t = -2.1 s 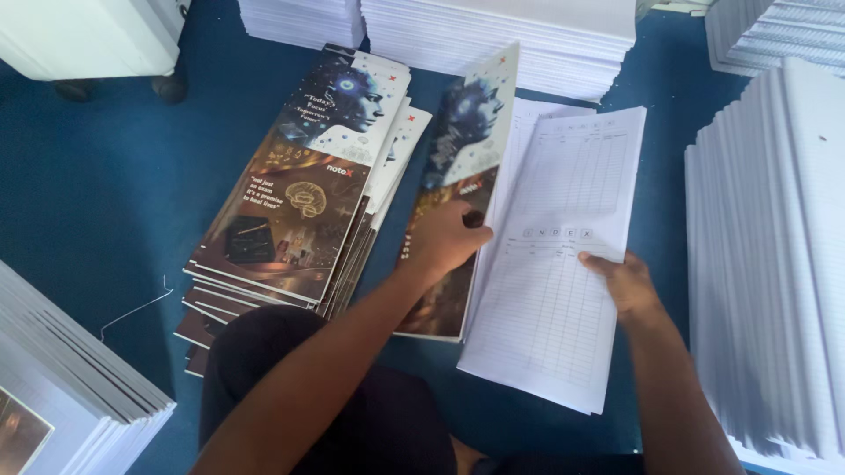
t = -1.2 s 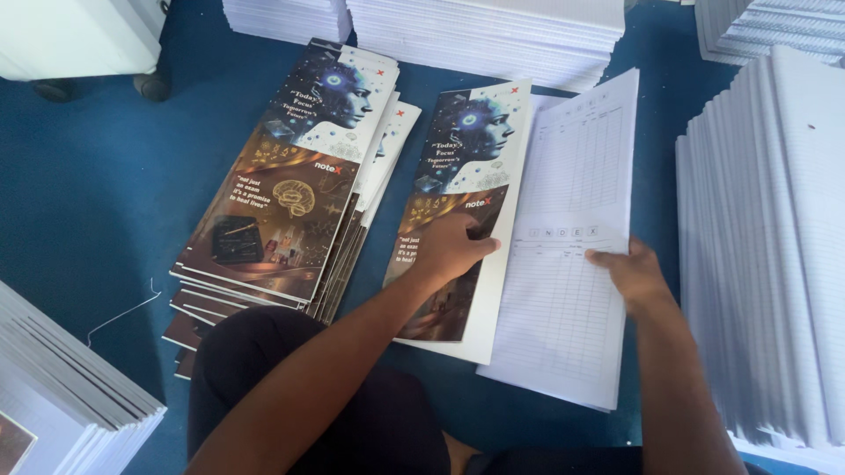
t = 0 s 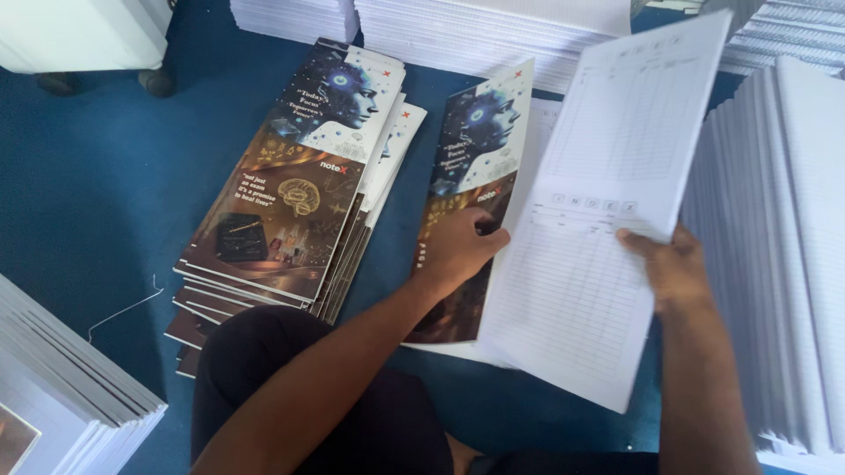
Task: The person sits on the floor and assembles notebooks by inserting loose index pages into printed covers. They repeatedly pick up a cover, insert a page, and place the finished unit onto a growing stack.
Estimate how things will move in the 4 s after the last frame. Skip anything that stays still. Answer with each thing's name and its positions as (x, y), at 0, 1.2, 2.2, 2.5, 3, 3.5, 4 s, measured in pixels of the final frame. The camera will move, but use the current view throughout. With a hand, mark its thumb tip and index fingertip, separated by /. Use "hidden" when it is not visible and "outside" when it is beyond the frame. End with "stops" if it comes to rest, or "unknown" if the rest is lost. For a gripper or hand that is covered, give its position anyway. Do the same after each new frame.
printed noteX notebook cover: (467, 205) (501, 238) (529, 224) (537, 229) (544, 219) stops
page bundle with index front: (597, 222) (583, 233) (614, 186) (614, 185) (624, 183) (628, 186) (626, 179)
left hand: (508, 232)/(496, 225) (498, 235)/(491, 231) (460, 212)/(472, 203) (466, 213)/(478, 205) (467, 198)/(483, 199) stops
right hand: (621, 235)/(636, 217) (569, 254)/(572, 244) (579, 254)/(579, 237) (582, 257)/(581, 239) (587, 251)/(586, 238) (590, 253)/(589, 238) (595, 248)/(593, 234)

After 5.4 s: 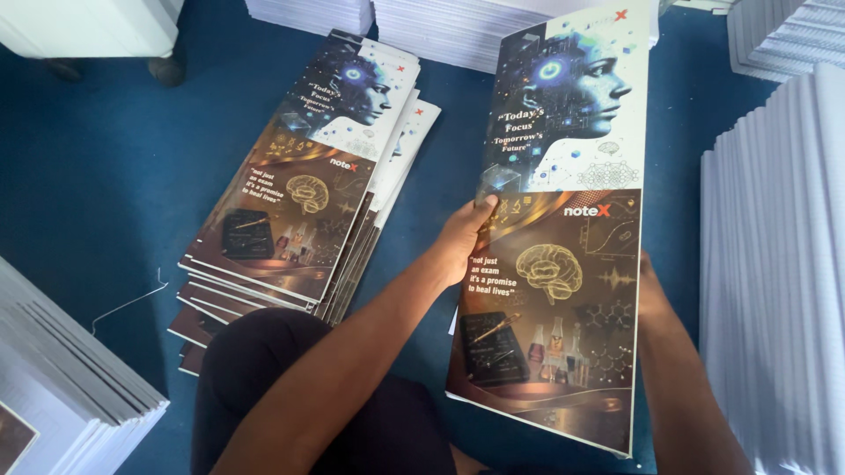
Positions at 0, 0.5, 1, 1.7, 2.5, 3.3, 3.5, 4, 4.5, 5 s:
printed noteX notebook cover: (561, 211) (557, 211) (552, 212) (563, 197) (327, 189) outside outside outside outside outside
left hand: (494, 196)/(503, 205) (504, 201)/(501, 190) (503, 204)/(502, 193) (509, 188)/(507, 172) (264, 134)/(285, 129) outside outside outside outside outside
right hand: (613, 251)/(603, 246) (611, 260)/(615, 249) (599, 260)/(602, 238) (619, 223)/(622, 199) (461, 230)/(457, 197) (15, 404)/(7, 338) outside outside outside (3, 412)/(0, 366)

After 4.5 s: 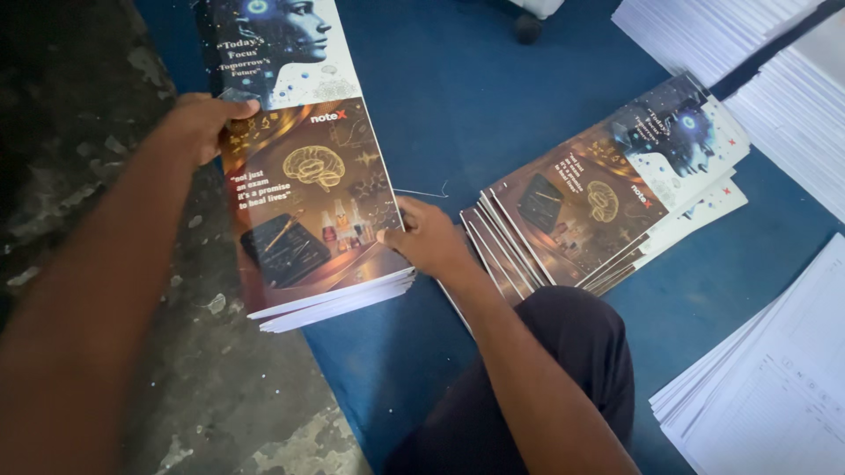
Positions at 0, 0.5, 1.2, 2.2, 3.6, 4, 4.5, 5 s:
printed noteX notebook cover: (293, 121) (300, 120) (298, 120) (298, 123) (386, 228) stops
left hand: (255, 104)/(245, 103) (261, 103)/(251, 100) (257, 105)/(237, 107) (255, 114)/(195, 74) (828, 303)/(836, 280) (805, 383)/(810, 365) (715, 418)/(741, 410) (703, 421)/(729, 411)
right hand: (381, 235)/(379, 204) (385, 234)/(390, 200) (383, 232)/(379, 197) (380, 231)/(386, 189) (821, 384)/outside outside outside outside

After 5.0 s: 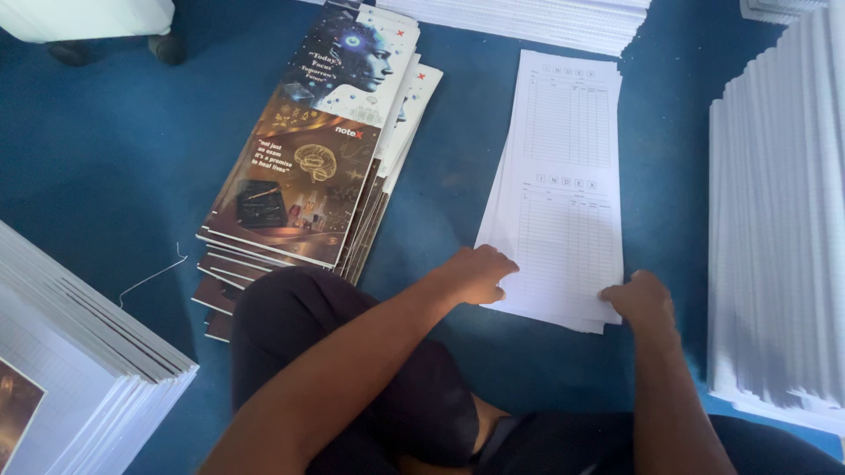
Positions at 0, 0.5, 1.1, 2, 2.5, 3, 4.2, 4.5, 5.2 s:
folded white index sheet: (568, 189) (568, 188) (568, 188) (550, 184) (534, 183) (538, 186) (541, 185) (548, 186) (545, 191)
left hand: (499, 294)/(514, 270) (498, 292)/(510, 267) (499, 294)/(509, 270) (520, 224)/(505, 222) (466, 216)/(457, 173) (448, 217)/(456, 195) (444, 223)/(445, 218) (444, 225)/(446, 218) (481, 241)/(469, 223)
right hand: (603, 294)/(639, 278) (608, 291)/(625, 288) (609, 269)/(623, 273) (500, 269)/(514, 274) (535, 267)/(557, 234) (547, 281)/(576, 249) (525, 278)/(563, 244) (536, 281)/(576, 245) (523, 280)/(559, 244)

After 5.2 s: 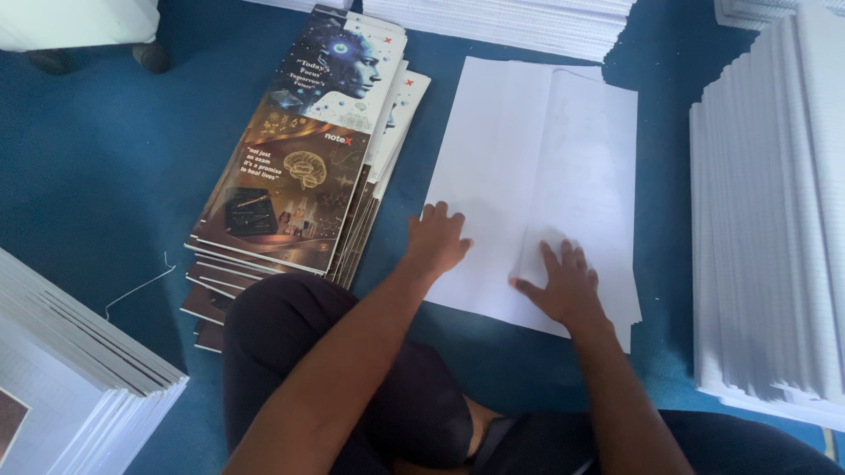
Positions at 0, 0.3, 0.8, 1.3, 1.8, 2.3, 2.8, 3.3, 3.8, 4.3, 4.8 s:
folded bundle of ruled pages: (826, 185) (826, 185) (826, 185) (826, 185) outside outside outside outside outside outside outside
left hand: (469, 244)/(458, 226) (468, 250)/(460, 228) (478, 241)/(474, 216) (480, 243)/(477, 221) (480, 243)/(476, 222) (480, 243)/(478, 222) (482, 244)/(479, 223) (481, 244)/(478, 223) (484, 240)/(479, 222) (588, 249)/(587, 242) (757, 311)/(745, 293)
right hand: (513, 281)/(546, 245) (512, 279)/(555, 242) (562, 251)/(596, 223) (777, 217)/(829, 200) (801, 258)/outside (817, 255)/outside (818, 236)/outside (787, 242)/(829, 248) outside outside outside

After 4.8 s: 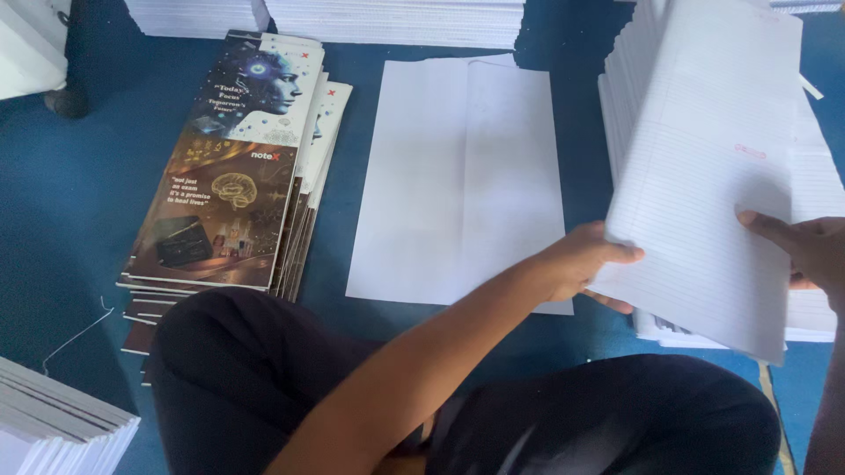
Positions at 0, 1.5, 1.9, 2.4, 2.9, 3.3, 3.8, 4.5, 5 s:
folded white index sheet: (462, 182) (451, 185) (453, 185) (451, 184) (454, 184) (449, 184) (439, 181) (474, 190) (468, 179)
folded bundle of ruled pages: (713, 178) (558, 174) (538, 171) (535, 178) (533, 180) (530, 180) (505, 177) (521, 178) (521, 144)
left hand: (645, 252)/(643, 240) (381, 225)/(357, 212) (381, 241)/(358, 216) (384, 235)/(355, 216) (370, 223)/(358, 208) (382, 207)/(370, 174) (419, 194)/(422, 163) (431, 193)/(426, 194) (422, 196)/(419, 203)
right hand: (739, 221)/(765, 251) (593, 171)/(606, 155) (571, 179)/(578, 162) (568, 184)/(578, 168) (569, 186)/(580, 170) (562, 184)/(572, 167) (539, 180)/(548, 165) (515, 194)/(521, 184) (513, 188)/(516, 180)

